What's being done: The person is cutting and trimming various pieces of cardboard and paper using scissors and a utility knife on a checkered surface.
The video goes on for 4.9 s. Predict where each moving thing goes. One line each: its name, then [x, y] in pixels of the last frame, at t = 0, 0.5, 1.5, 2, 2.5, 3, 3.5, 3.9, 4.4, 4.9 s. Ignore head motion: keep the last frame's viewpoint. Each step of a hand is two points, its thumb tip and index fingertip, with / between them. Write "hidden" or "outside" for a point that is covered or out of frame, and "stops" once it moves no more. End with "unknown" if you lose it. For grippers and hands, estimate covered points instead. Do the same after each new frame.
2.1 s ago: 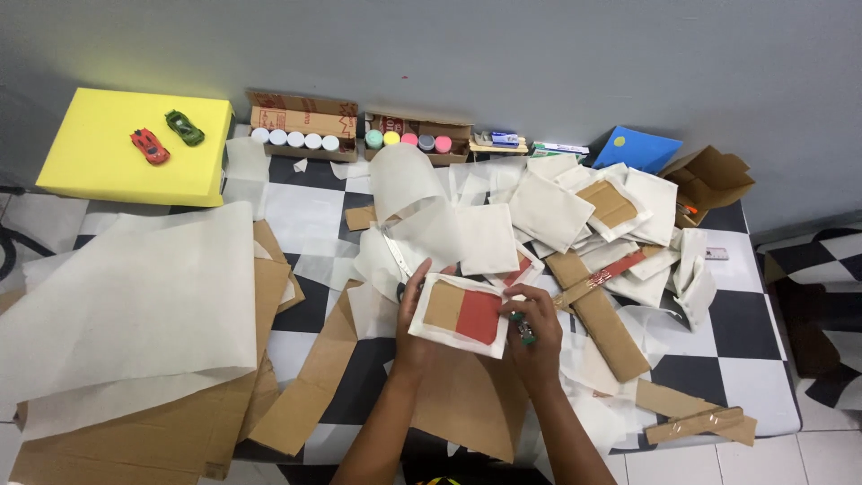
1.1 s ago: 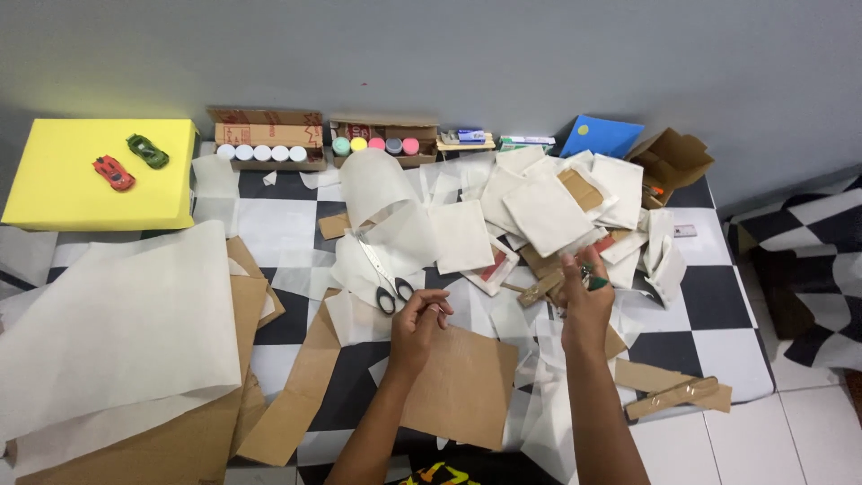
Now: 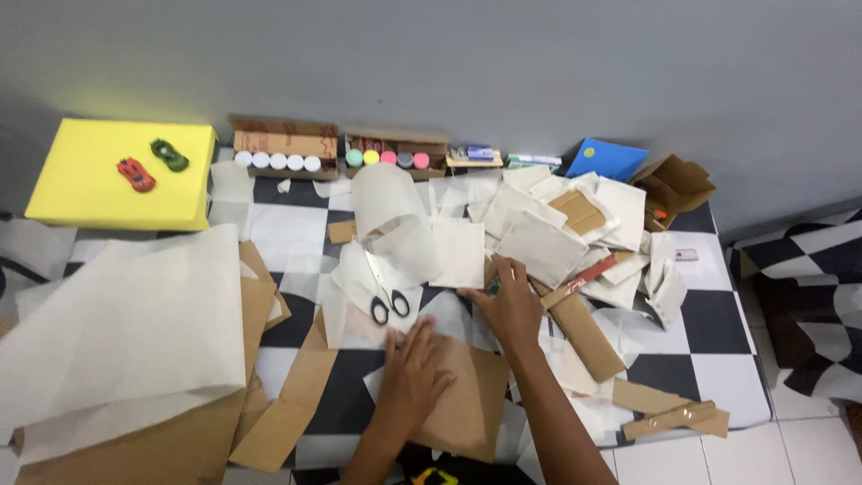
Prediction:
small green stapler: [494, 286] [510, 292] [514, 354] [524, 331] [476, 320] [479, 326] stops
black-handled scissors: [382, 291] [382, 291] [382, 291] [382, 291] [382, 291] [399, 292] [415, 292] [428, 293] [504, 298] [550, 295]
brown cardboard sheet with long strip: [461, 397] [461, 397] [459, 384] [463, 370] [347, 226] [361, 259] [338, 254] [343, 253] [399, 277] [445, 264]
folded white paper sheet: [364, 299] [364, 299] [333, 293] [352, 308] stops
left hand: [455, 375]/[448, 338] [455, 397]/[453, 333] [337, 331]/[338, 302] [421, 346]/[413, 346] [295, 303]/[300, 304] [318, 324]/[328, 319] [307, 320]/[316, 327] [311, 319]/[319, 324] [339, 326]/[347, 337] [346, 323]/[341, 334]
right hand: [458, 290]/[495, 259] [488, 283]/[502, 269] [502, 349]/[483, 350] [488, 338]/[485, 317] [468, 333]/[470, 282] [438, 319]/[432, 297] [408, 299]/[420, 301] [432, 309]/[427, 292] [484, 314]/[484, 282] [496, 289]/[508, 278]

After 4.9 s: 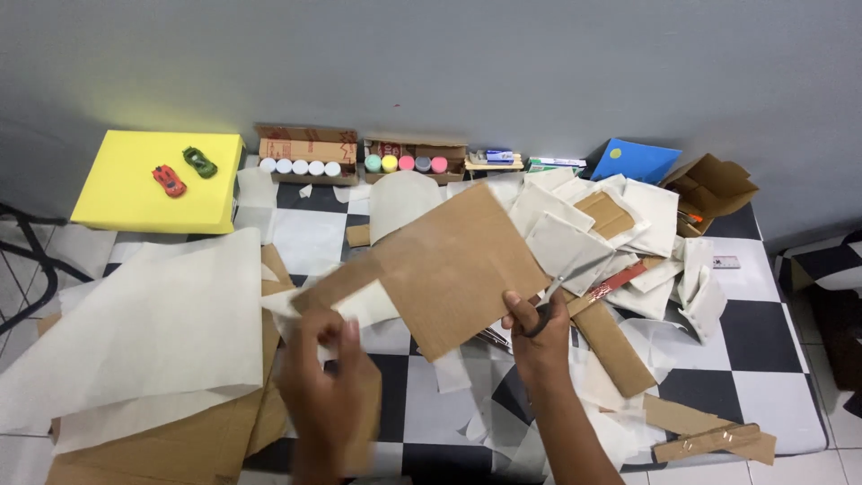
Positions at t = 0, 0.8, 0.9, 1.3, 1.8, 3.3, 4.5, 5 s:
black-handled scissors: [550, 296] [465, 375] [462, 374] [452, 358] [451, 362] [456, 348] stops
brown cardboard sheet with long strip: [458, 269] [415, 254] [425, 257] [442, 263] [447, 269] [443, 262] stops
left hand: [349, 325]/[343, 336] [415, 311]/[398, 294] [424, 316]/[411, 300] [433, 326]/[426, 313] [438, 330]/[431, 319] [438, 327]/[432, 317] [431, 305]/[420, 291] [429, 311]/[413, 298]
right hand: [508, 294]/[521, 283] [457, 423]/[440, 388] [452, 421]/[436, 385] [461, 405]/[431, 373] [455, 412]/[457, 392] [454, 390]/[463, 369] [447, 379]/[469, 373] [447, 383]/[474, 376]

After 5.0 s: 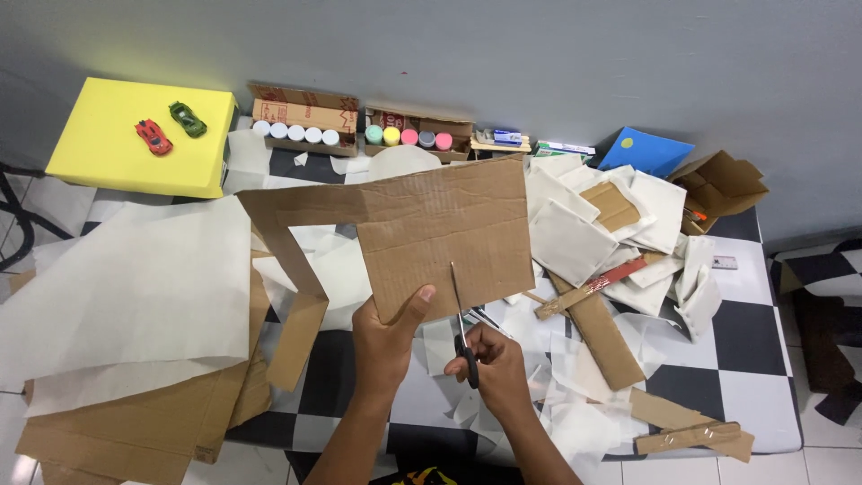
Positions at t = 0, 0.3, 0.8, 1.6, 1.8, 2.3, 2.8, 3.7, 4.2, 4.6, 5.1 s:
black-handled scissors: [462, 330] [467, 327] [468, 323] [474, 325] [477, 324] [482, 325] [484, 324] [495, 325] [495, 325] [493, 325] [493, 332]
brown cardboard sheet with long strip: [444, 240] [451, 244] [454, 251] [463, 261] [468, 264] [474, 267] [478, 270] [480, 279] [481, 281] [478, 279] [419, 236]
left hand: [429, 290]/[412, 276] [433, 298]/[427, 290] [438, 303]/[434, 298] [444, 312]/[439, 312] [448, 316]/[442, 318] [452, 322]/[447, 323] [456, 324]/[450, 326] [467, 338]/[456, 349] [468, 339]/[456, 358] [464, 338]/[456, 342] [410, 317]/[395, 283]
right hand: [441, 364]/[468, 359] [447, 362]/[470, 355] [446, 358]/[470, 350] [448, 353]/[468, 360] [451, 351]/[470, 347] [457, 354]/[473, 310] [461, 356]/[484, 338] [475, 354]/[493, 290] [468, 352]/[483, 311] [469, 356]/[478, 334] [473, 368]/[474, 356]

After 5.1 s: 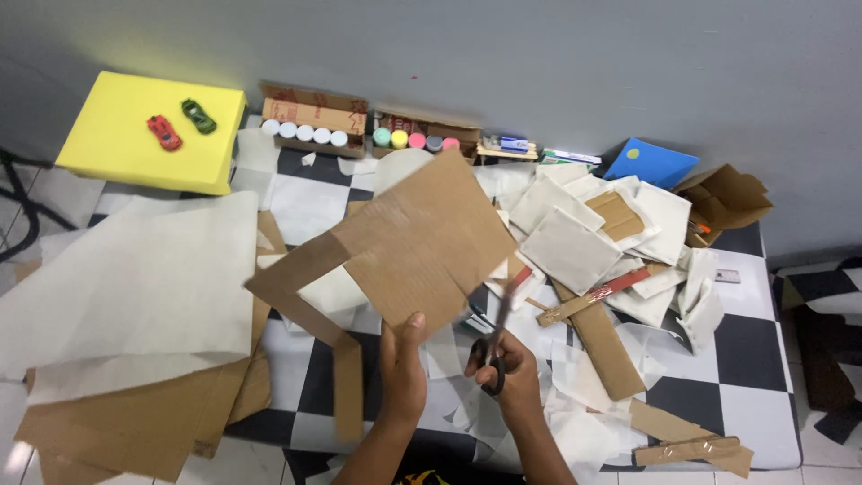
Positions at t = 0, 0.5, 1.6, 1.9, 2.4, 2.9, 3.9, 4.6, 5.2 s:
black-handled scissors: [497, 337] [522, 296] [463, 371] [439, 370] stops
brown cardboard sheet with long strip: [427, 238] [460, 246] [405, 240] [414, 235] [422, 232] [433, 241] [453, 245] [445, 240] [440, 239]
left hand: [416, 318]/[401, 285] [464, 343]/[468, 329] [379, 296]/[389, 311] [385, 296]/[391, 319] [396, 307]/[390, 338] [406, 317]/[401, 348] [414, 327]/[405, 357] stops
right hand: [477, 372]/[477, 360] [476, 313]/[494, 325] [444, 403]/[454, 387] [424, 404]/[450, 395] [427, 403]/[447, 394] [425, 394]/[450, 390] [408, 397]/[451, 388] [421, 395]/[450, 390] [424, 402]/[442, 390]

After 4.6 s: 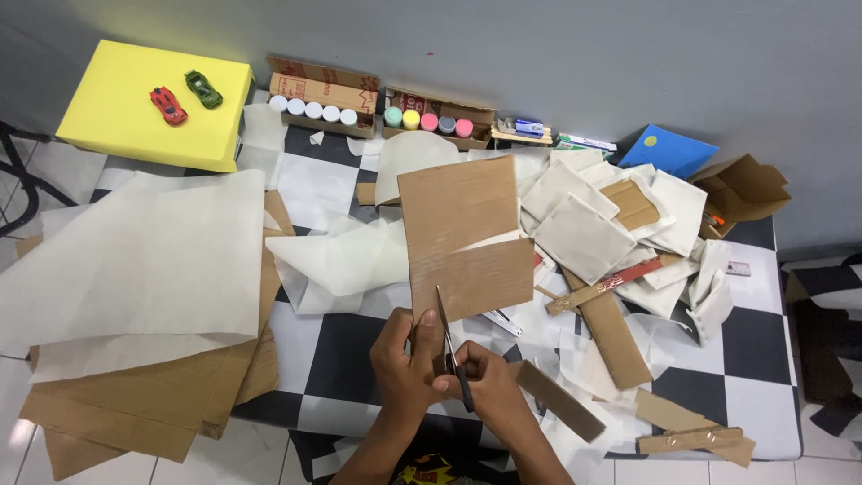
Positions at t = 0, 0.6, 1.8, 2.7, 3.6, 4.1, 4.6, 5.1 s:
brown cardboard sheet with long strip: [461, 224] [455, 223] [471, 223] [465, 223] [472, 226] [474, 229] [481, 236] [476, 237]
left hand: [428, 319]/[420, 343] [425, 318]/[422, 346] [435, 322]/[421, 353] [427, 301]/[438, 309] [434, 309]/[423, 340] [437, 315]/[437, 339] [441, 321]/[440, 342] [430, 291]/[418, 314]

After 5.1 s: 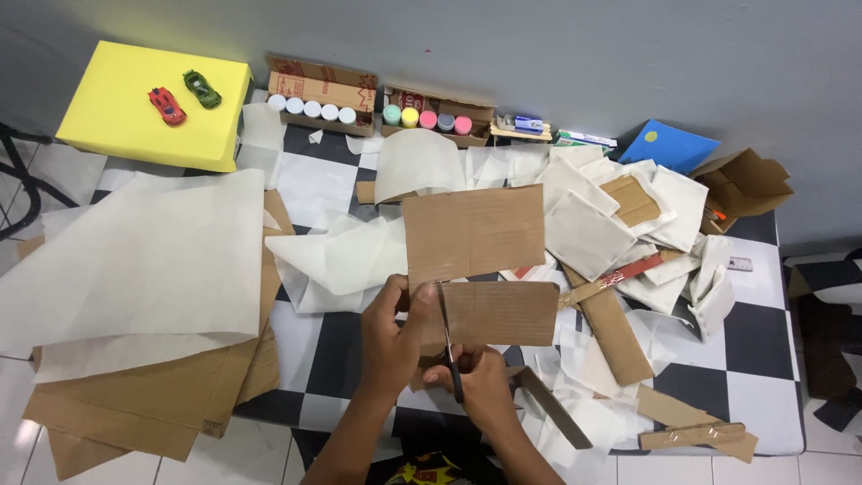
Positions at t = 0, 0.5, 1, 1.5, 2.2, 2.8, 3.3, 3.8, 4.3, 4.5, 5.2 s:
black-handled scissors: [448, 345] [448, 346] [452, 350] [452, 347] [463, 340] [535, 312] [525, 315] [534, 306] [525, 307] stops
brown cardboard sheet with long strip: [473, 234] [480, 236] [483, 241] [487, 244] [432, 209] [371, 196] [401, 219] [401, 227] stops
left hand: [427, 289]/[416, 313] [425, 289]/[418, 313] [431, 296]/[425, 317] [432, 295]/[423, 320] [396, 267]/[390, 294] [317, 234]/[331, 254] [351, 232]/[342, 204] [326, 291]/[316, 266] [409, 303]/[377, 273] [423, 306]/[387, 274] [412, 297]/[390, 258]
right hand: [419, 371]/[455, 374] [416, 371]/[449, 378] [421, 371]/[454, 377] [423, 367]/[455, 374] [431, 369]/[466, 359] [507, 334]/[531, 305] [524, 329]/[522, 326] [530, 324]/[546, 315] [525, 326]/[532, 320] [525, 319]/[530, 322] [428, 258]/[456, 222]

